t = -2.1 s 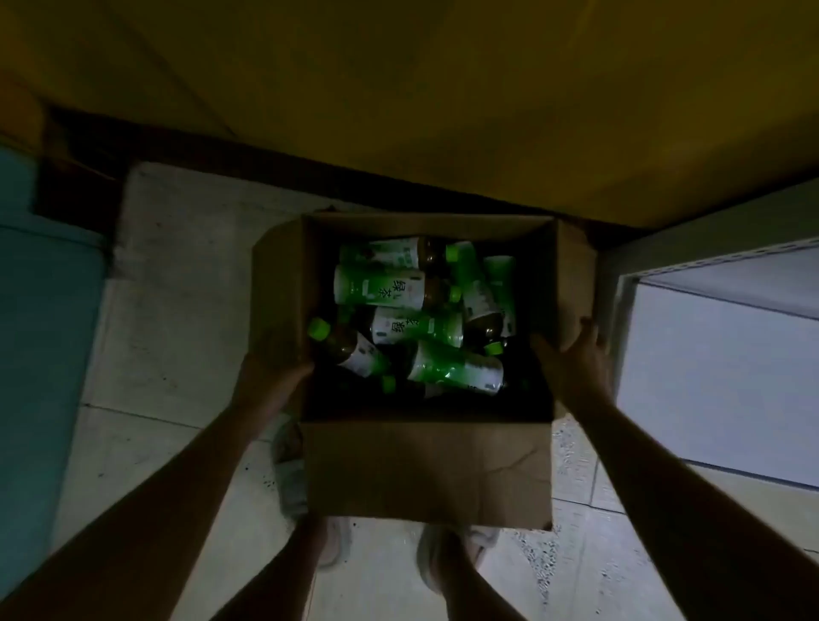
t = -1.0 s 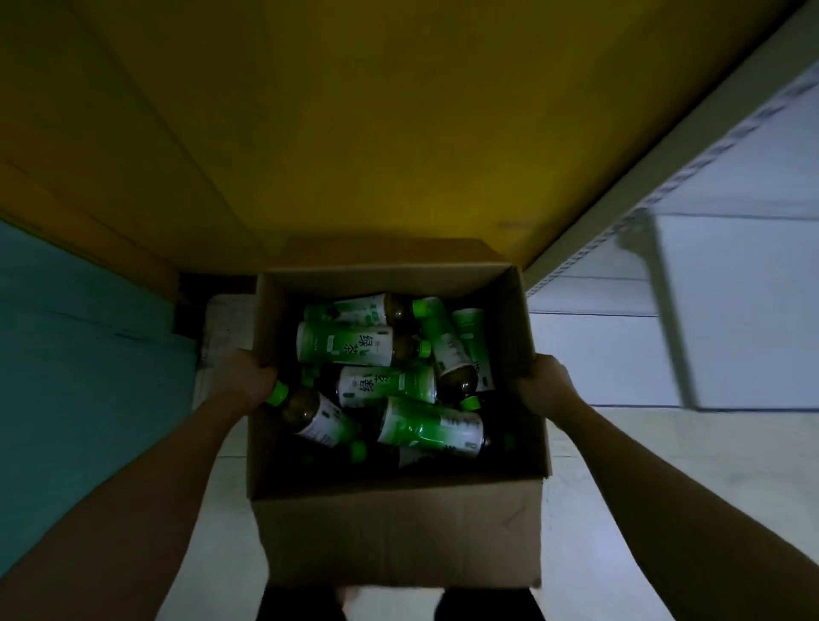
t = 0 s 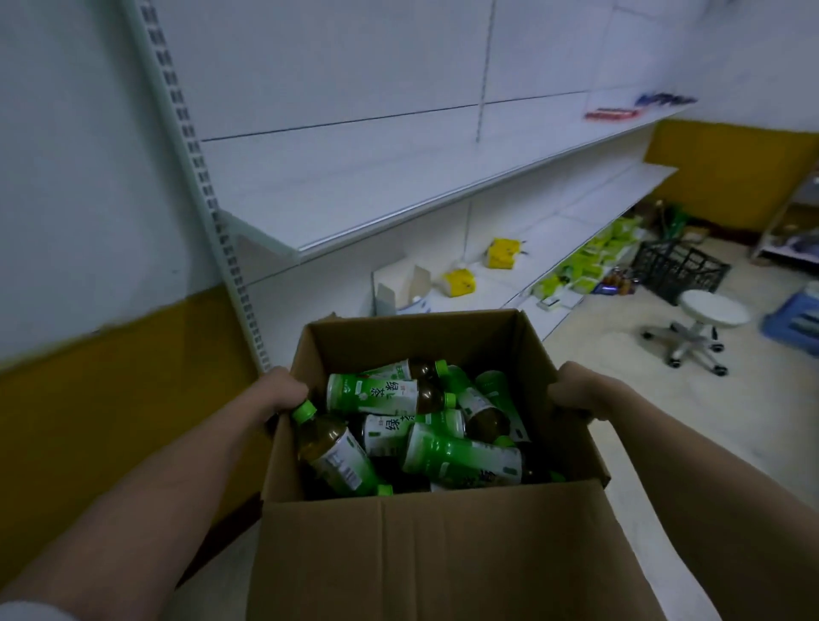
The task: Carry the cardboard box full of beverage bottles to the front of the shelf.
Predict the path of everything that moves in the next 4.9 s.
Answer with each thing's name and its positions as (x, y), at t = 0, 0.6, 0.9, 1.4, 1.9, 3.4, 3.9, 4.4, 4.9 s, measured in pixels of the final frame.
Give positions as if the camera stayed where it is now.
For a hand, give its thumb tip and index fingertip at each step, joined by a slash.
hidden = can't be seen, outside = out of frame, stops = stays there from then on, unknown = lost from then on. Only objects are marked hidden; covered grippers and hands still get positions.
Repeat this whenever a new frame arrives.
open cardboard box: (429, 442) (618, 339) (659, 309) (717, 279) (729, 252) (703, 228) (669, 244) (637, 290) (615, 306)
green tea bottle: (339, 458) (564, 317) (612, 280) (688, 251) (705, 229) (692, 220) (674, 243) (641, 293) (618, 310)
green tea bottle with cartoon label: (468, 460) (651, 357) (684, 327) (745, 289) (753, 258) (725, 220) (691, 234) (652, 281) (631, 298)
green tea bottle: (403, 431) (607, 319) (652, 287) (720, 258) (731, 233) (703, 213) (675, 233) (639, 281) (617, 299)
green tea bottle: (381, 396) (599, 288) (650, 258) (718, 235) (731, 216) (691, 207) (662, 231) (628, 280) (607, 297)
green tea bottle: (473, 405) (660, 318) (704, 296) (760, 267) (767, 241) (711, 210) (670, 228) (634, 274) (614, 291)
left hand: (299, 393)/(290, 400) (531, 283)/(522, 287) (591, 252)/(583, 252) (660, 233)/(655, 234) (680, 218)/(675, 221) (668, 216)/(669, 216) (654, 244)/(655, 244) (626, 293)/(627, 294) (603, 310)/(607, 308)
right hand: (554, 401)/(552, 396) (741, 323)/(742, 324) (776, 304)/(777, 306) outside (815, 241)/outside (741, 205)/(737, 209) (685, 221)/(688, 220) (648, 268)/(650, 268) (627, 288)/(629, 286)

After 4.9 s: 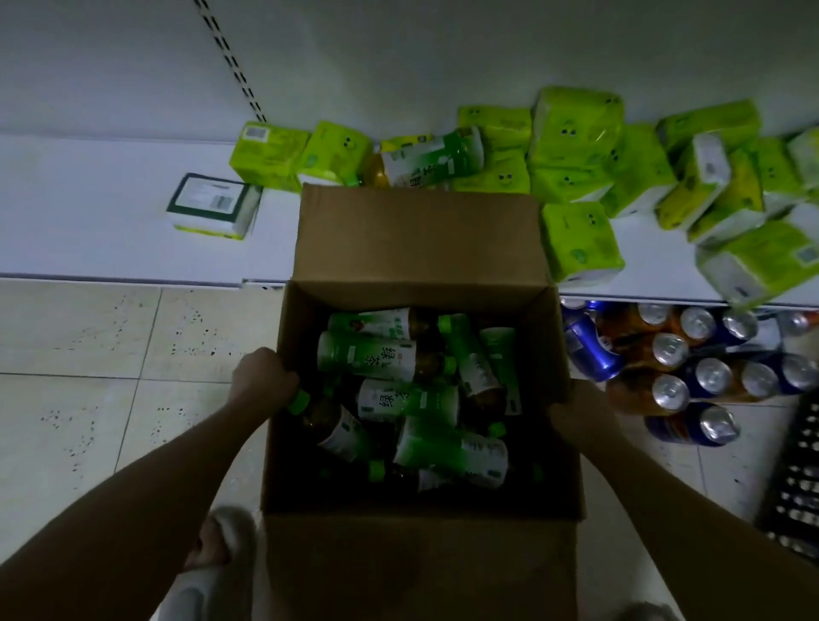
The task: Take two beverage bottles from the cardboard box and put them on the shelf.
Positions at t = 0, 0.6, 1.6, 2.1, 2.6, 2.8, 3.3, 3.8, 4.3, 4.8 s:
green tea bottle: (338, 429) (314, 459) (323, 433) (328, 414) (359, 447) (358, 443) (355, 428) (250, 376) hidden hidden
green tea bottle with cartoon label: (457, 455) (450, 485) (445, 453) (440, 450) (463, 449) (458, 443) (467, 434) (462, 419) hidden hidden
left hand: (287, 378)/(280, 385) (295, 367)/(292, 357) (340, 455)/(295, 440) (361, 417)/(304, 404) (387, 457)/(357, 412) (385, 456)/(356, 408) (380, 446)/(351, 396) (281, 373)/(169, 250) unknown
right hand: (553, 410)/(556, 414) (492, 378)/(489, 373) (468, 450)/(491, 434) (460, 445)/(472, 430) (477, 446)/(532, 451) (467, 413)/(489, 436) (451, 408)/(486, 397) (462, 382)/(417, 336) unknown

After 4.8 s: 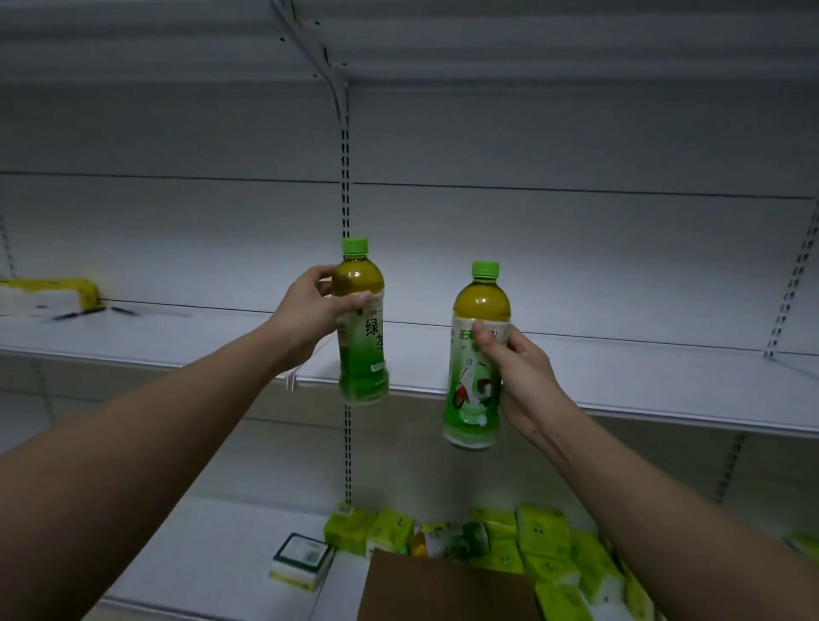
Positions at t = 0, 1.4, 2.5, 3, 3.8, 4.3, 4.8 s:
green tea bottle: (361, 327) (366, 291) stops
green tea bottle with cartoon label: (477, 360) (416, 296) (408, 294) (403, 300) stops
left hand: (368, 298)/(348, 270) (373, 292)/(353, 263) (370, 309)/(345, 281) (378, 328)/(367, 322) (387, 498)/(390, 502) outside outside
right hand: (474, 329)/(467, 324) (407, 270)/(410, 260) (399, 318)/(413, 294) (414, 328)/(424, 331) (421, 505)/(434, 524) outside outside

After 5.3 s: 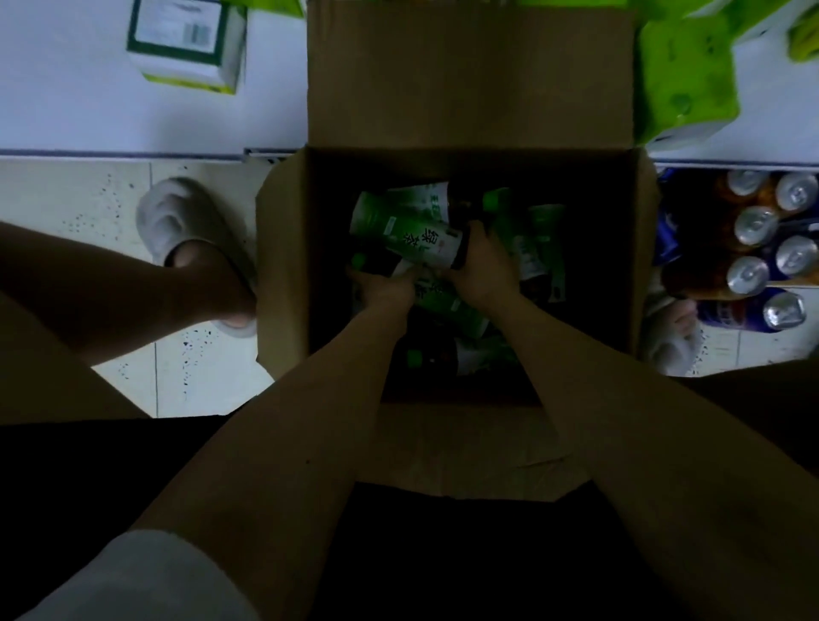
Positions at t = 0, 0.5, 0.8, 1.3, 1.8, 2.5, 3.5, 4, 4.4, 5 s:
green tea bottle: (420, 289) (402, 273) (415, 289) (413, 270) (407, 226) hidden hidden hidden hidden hidden
green tea bottle: (416, 234) (470, 267) (502, 294) (487, 259) (561, 188) hidden hidden hidden hidden hidden
left hand: (424, 265)/(357, 265) (433, 272)/(358, 235) (444, 300)/(400, 230) (439, 278)/(396, 218) (454, 253)/(392, 123) unknown
right hand: (433, 272)/(464, 230) (476, 298)/(513, 262) (506, 318)/(556, 247) (467, 265)/(528, 207) (623, 137)/(749, 48) unknown

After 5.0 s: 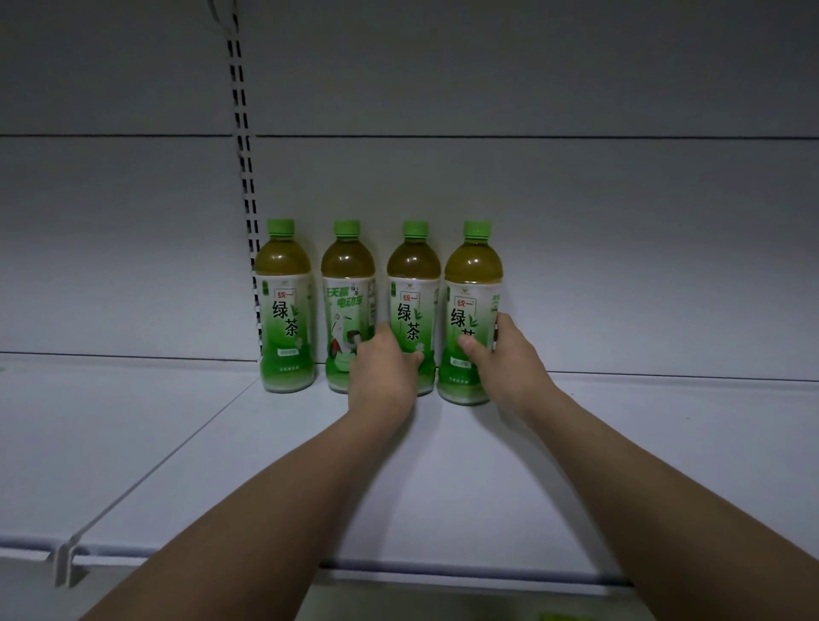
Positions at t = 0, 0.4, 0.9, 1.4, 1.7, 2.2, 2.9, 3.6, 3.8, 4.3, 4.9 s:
left hand: (419, 350)/(398, 331) (419, 368)/(400, 347) (437, 424)/(402, 429) outside outside outside outside outside outside outside outside/(379, 556)
right hand: (463, 333)/(472, 316) (474, 358)/(498, 338) (480, 418)/(491, 428) outside outside outside outside outside outside outside outside

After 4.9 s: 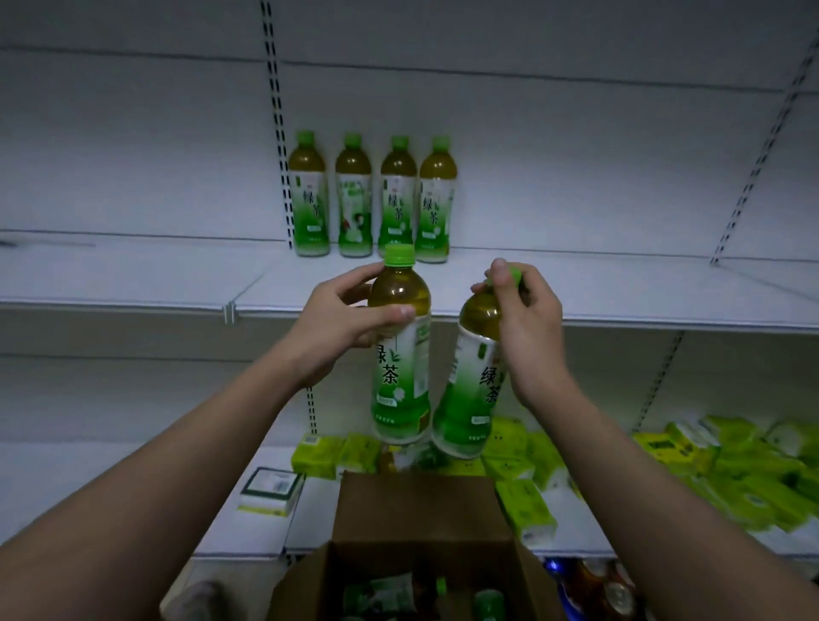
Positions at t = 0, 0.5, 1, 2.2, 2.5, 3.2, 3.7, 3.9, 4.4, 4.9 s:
green tea bottle: (401, 348) (400, 220) (401, 228) (460, 224) (467, 220) stops
green tea bottle: (476, 369) (485, 245) (475, 243) (518, 232) (513, 226) (505, 217) stops
left hand: (413, 316)/(393, 266) (418, 169)/(392, 128) (417, 179)/(395, 143) (470, 256)/(454, 230) (479, 249)/(462, 227) (476, 236)/(457, 221) (467, 251)/(461, 246) (468, 249)/(454, 244) (468, 251)/(446, 252) (436, 360)/(433, 361)
right hand: (498, 259)/(481, 279) (506, 97)/(494, 134) (464, 141)/(467, 145) (490, 246)/(523, 229) (491, 238)/(520, 225) (486, 228)/(511, 216) (497, 248)/(510, 242) (507, 243)/(508, 246) (486, 246)/(492, 260) (458, 364)/(459, 370)

